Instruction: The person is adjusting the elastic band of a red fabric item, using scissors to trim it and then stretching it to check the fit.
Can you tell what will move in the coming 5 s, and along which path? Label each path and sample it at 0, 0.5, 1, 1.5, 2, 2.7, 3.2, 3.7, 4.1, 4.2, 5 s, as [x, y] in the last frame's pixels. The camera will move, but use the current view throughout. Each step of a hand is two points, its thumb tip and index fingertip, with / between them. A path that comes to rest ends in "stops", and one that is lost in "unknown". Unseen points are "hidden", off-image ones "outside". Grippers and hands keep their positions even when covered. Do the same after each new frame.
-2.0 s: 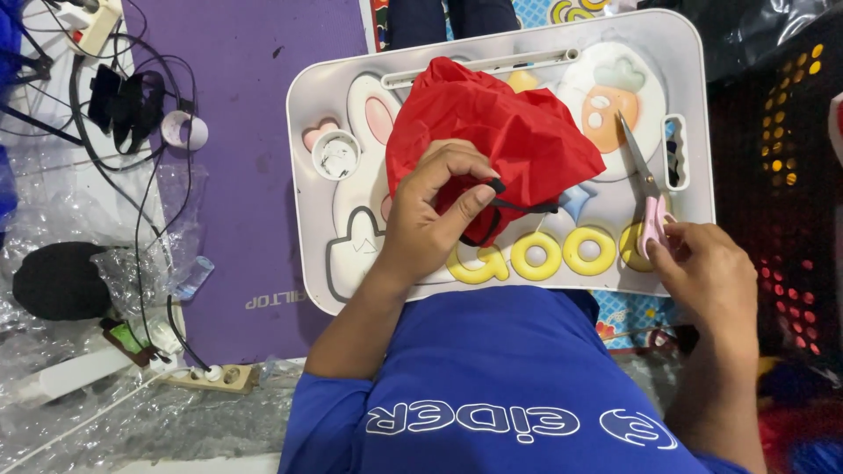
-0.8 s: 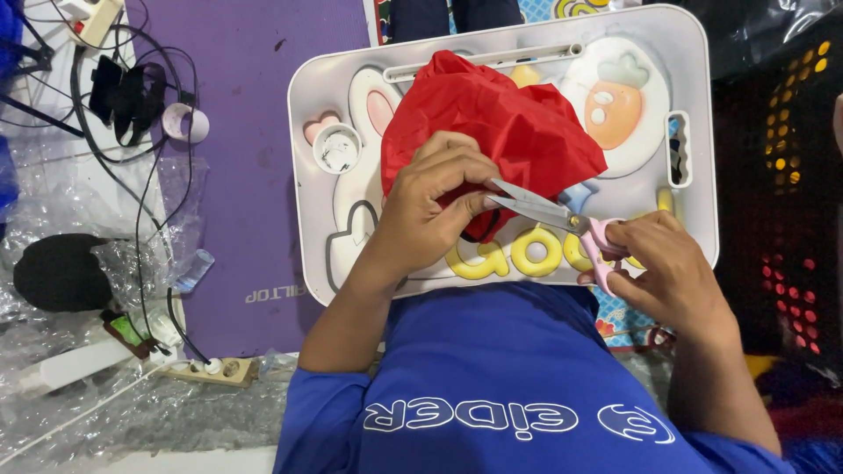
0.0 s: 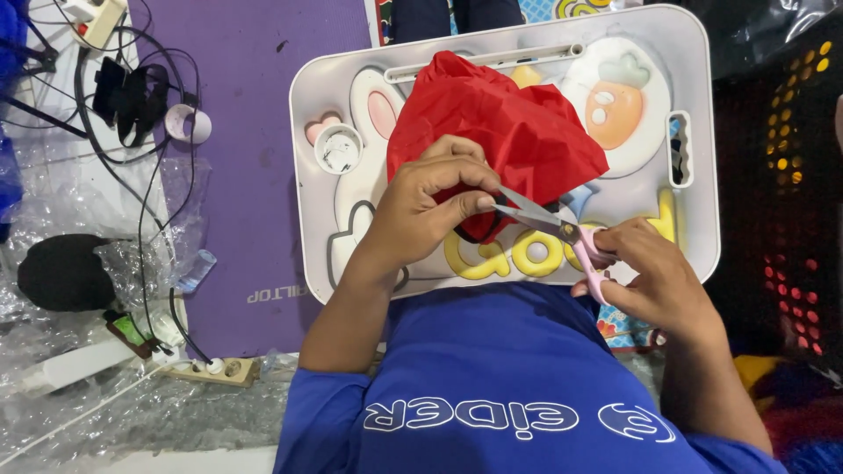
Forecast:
pink-handled scissors: [572, 233] [562, 237] [665, 191] [650, 198] [687, 202] [565, 222] stops
left hand: [495, 199]/[501, 191] [492, 207]/[498, 198] [465, 167]/[469, 158] [471, 180]/[468, 165] [490, 188]/[479, 172] [484, 181]/[483, 172] [484, 181]/[483, 171] [476, 177]/[475, 169] [474, 179]/[473, 173] stops
right hand: [578, 281]/[593, 256] [570, 281]/[575, 261] [676, 245]/[691, 231] [655, 258]/[676, 248] [649, 264]/[670, 240] [562, 274]/[588, 248] [567, 260]/[587, 243] [582, 258]/[585, 240] [576, 253]/[598, 243] [577, 247]/[604, 249] [564, 259]/[599, 253]

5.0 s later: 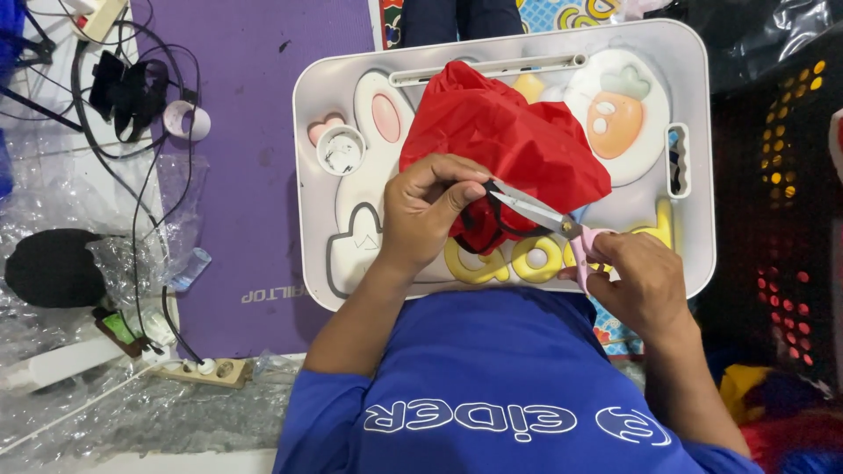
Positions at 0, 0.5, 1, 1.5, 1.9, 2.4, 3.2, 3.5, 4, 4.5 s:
red fabric with black elastic trim: [502, 142] [498, 140] [500, 143] [499, 142] [487, 136] [465, 138] [472, 141] [480, 135] [484, 124] [483, 123]
pink-handled scissors: [570, 228] [665, 199] [661, 211] [649, 210] stops
left hand: [481, 186]/[480, 180] [480, 190]/[472, 162] [486, 205]/[470, 167] [488, 199]/[474, 187] [457, 181]/[469, 187] [423, 186]/[425, 214] [438, 197]/[442, 210] [498, 223]/[496, 178] [524, 210]/[520, 181] [518, 194]/[516, 182]
right hand: [564, 264]/[599, 259] [669, 249]/[685, 246] [660, 236]/[690, 254] [619, 237]/[645, 217] [536, 186]/[534, 188] [536, 185]/[522, 188] [529, 197]/[543, 203] [533, 203]/[550, 195] [536, 190]/[549, 183] [536, 193]/[527, 187]

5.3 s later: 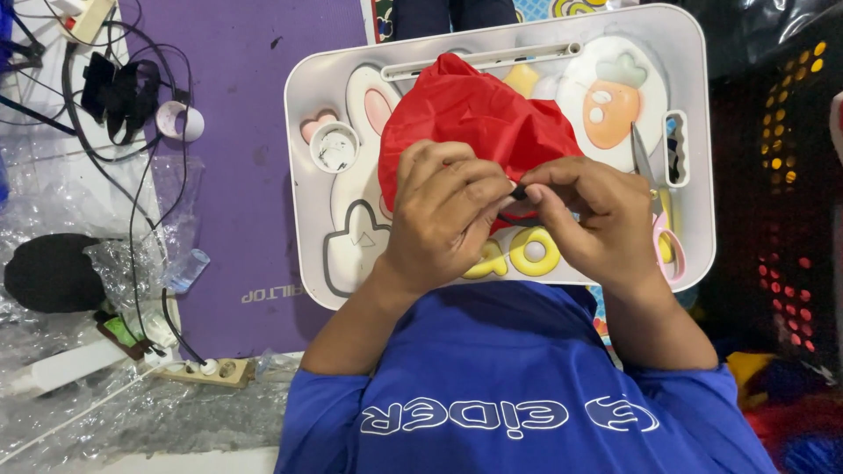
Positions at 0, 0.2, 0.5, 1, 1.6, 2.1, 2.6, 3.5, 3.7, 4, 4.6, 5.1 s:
red fabric with black elastic trim: [472, 121] [473, 121] [473, 123] [466, 123] [477, 126] [476, 128] [478, 129] [479, 143] [481, 138] [462, 130] [468, 131] [478, 143]
pink-handled scissors: [651, 198] [651, 198] [651, 198] [651, 198] [651, 198] [651, 198] [651, 198] [651, 206] [650, 205] [650, 205] [638, 211] [574, 217]
left hand: [513, 193]/[514, 188] [518, 197]/[517, 197] [509, 194]/[510, 187] [501, 194]/[507, 188] [502, 197]/[499, 173] [510, 192]/[504, 178] [515, 183]/[508, 175] [483, 167]/[471, 166] [491, 174]/[477, 172] [495, 180]/[486, 180] [497, 187]/[482, 170] [495, 198]/[487, 184]
right hand: [534, 186]/[532, 185] [524, 191]/[531, 192] [549, 178]/[549, 184] [529, 182]/[536, 192] [513, 193]/[530, 195] [529, 189]/[531, 172] [538, 165]/[531, 164] [656, 250]/[680, 250] [642, 248]/[675, 251] [627, 254]/[662, 257] [634, 275]/[625, 250] [556, 271]/[584, 233]

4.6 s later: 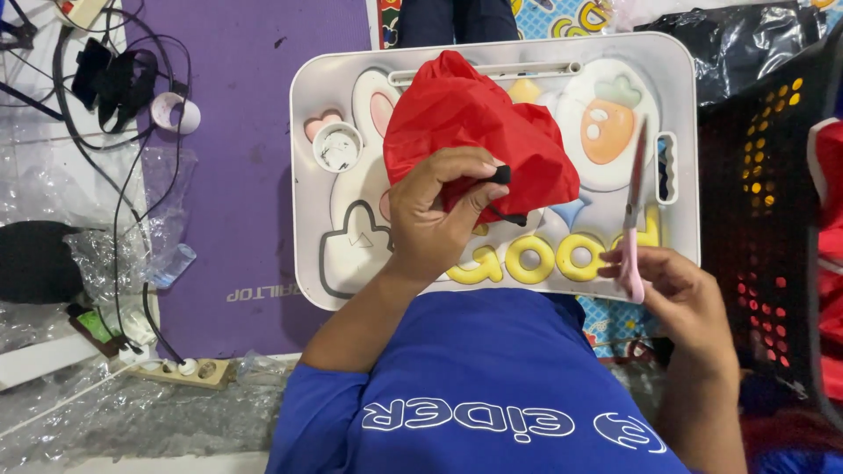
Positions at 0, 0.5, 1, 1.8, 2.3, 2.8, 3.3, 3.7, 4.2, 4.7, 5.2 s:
red fabric with black elastic trim: [479, 132] [488, 144] [494, 157] [497, 184] [495, 185] [492, 176] [486, 173] [485, 173] [483, 172] [485, 170] [485, 158]
pink-handled scissors: [631, 221] [571, 224] [567, 230] [580, 233] [591, 235] [591, 245] [583, 242] [581, 243] [637, 191] [631, 209] [634, 198]
left hand: [504, 188]/[492, 170] [502, 198]/[495, 184] [498, 203]/[491, 189] [478, 196]/[483, 186] [482, 201]/[489, 194] [480, 198]/[483, 204] [478, 202]/[484, 208] [476, 203]/[481, 210] [476, 195]/[470, 177] [476, 180]/[453, 167] [531, 224]/[517, 209]
right hand: [625, 283]/[616, 259] [550, 277]/[579, 240] [559, 266]/[582, 253] [581, 264]/[612, 264] [607, 268]/[630, 263] [609, 288]/[613, 270] [601, 284]/[611, 265] [591, 287]/[611, 267] [645, 245]/[669, 232] [648, 244]/[674, 253] [511, 230]/[514, 212]

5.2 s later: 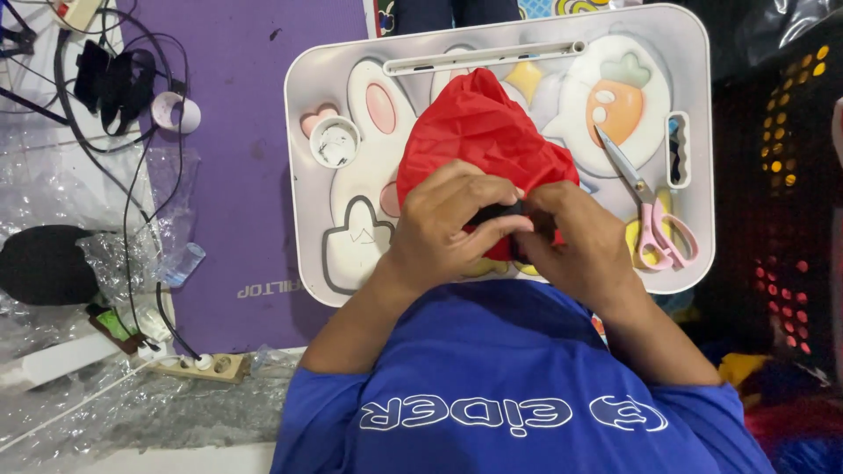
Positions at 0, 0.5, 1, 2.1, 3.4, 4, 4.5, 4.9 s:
red fabric with black elastic trim: [485, 147] [457, 145] [453, 154] [461, 164] [490, 151] [497, 162] [503, 164] [506, 159]
left hand: [532, 217]/[517, 201] [324, 196]/[329, 224] [364, 212]/[357, 231] [363, 229]/[364, 260] [467, 177]/[452, 201] [410, 150]/[419, 162] [448, 165]/[466, 175] [398, 132]/[422, 140]
right hand: [515, 221]/[518, 202] [587, 172]/[612, 189] [544, 178]/[587, 167] [598, 181]/[596, 193] [576, 161]/[570, 172] [610, 178]/[640, 204] [646, 190]/[642, 198] [663, 212]/[652, 213]

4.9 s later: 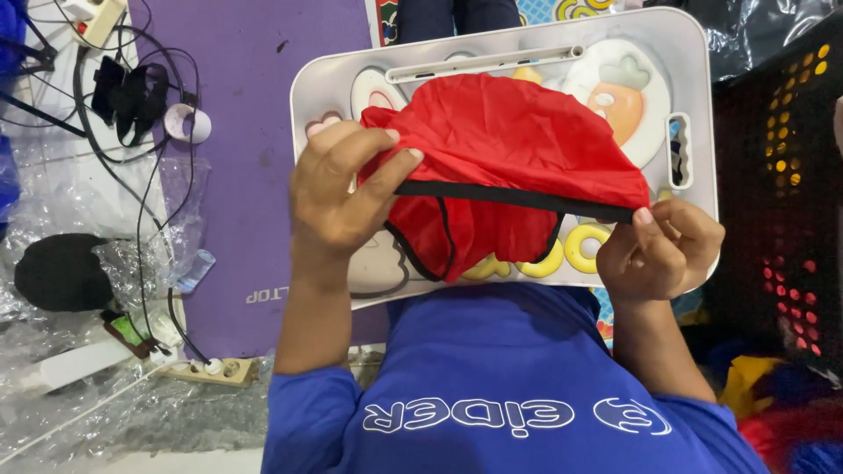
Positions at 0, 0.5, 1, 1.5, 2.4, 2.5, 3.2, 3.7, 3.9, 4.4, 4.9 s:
red fabric with black elastic trim: [498, 165] [497, 166] [479, 173] [478, 196] [477, 190] [478, 192] [476, 187] [463, 152] [450, 144] [442, 134] [446, 140]
left hand: [391, 141]/[413, 147] [426, 162]/[438, 155] [492, 195]/[498, 197] [485, 201]/[490, 207] [518, 211]/[514, 210] [505, 197]/[504, 211] [484, 182]/[494, 185] [332, 153]/[325, 165] [428, 202]/[387, 163] [507, 198]/[501, 196] [503, 208]/[490, 220]
right hand: [657, 214]/[644, 215] [633, 208]/[636, 227] [629, 201]/[616, 207] [604, 198]/[593, 199] [548, 211]/[560, 192] [558, 193]/[560, 190] [559, 180]/[557, 185] [655, 194]/[647, 190] [611, 180]/[616, 175] [598, 198]/[600, 209] [598, 197]/[600, 211]

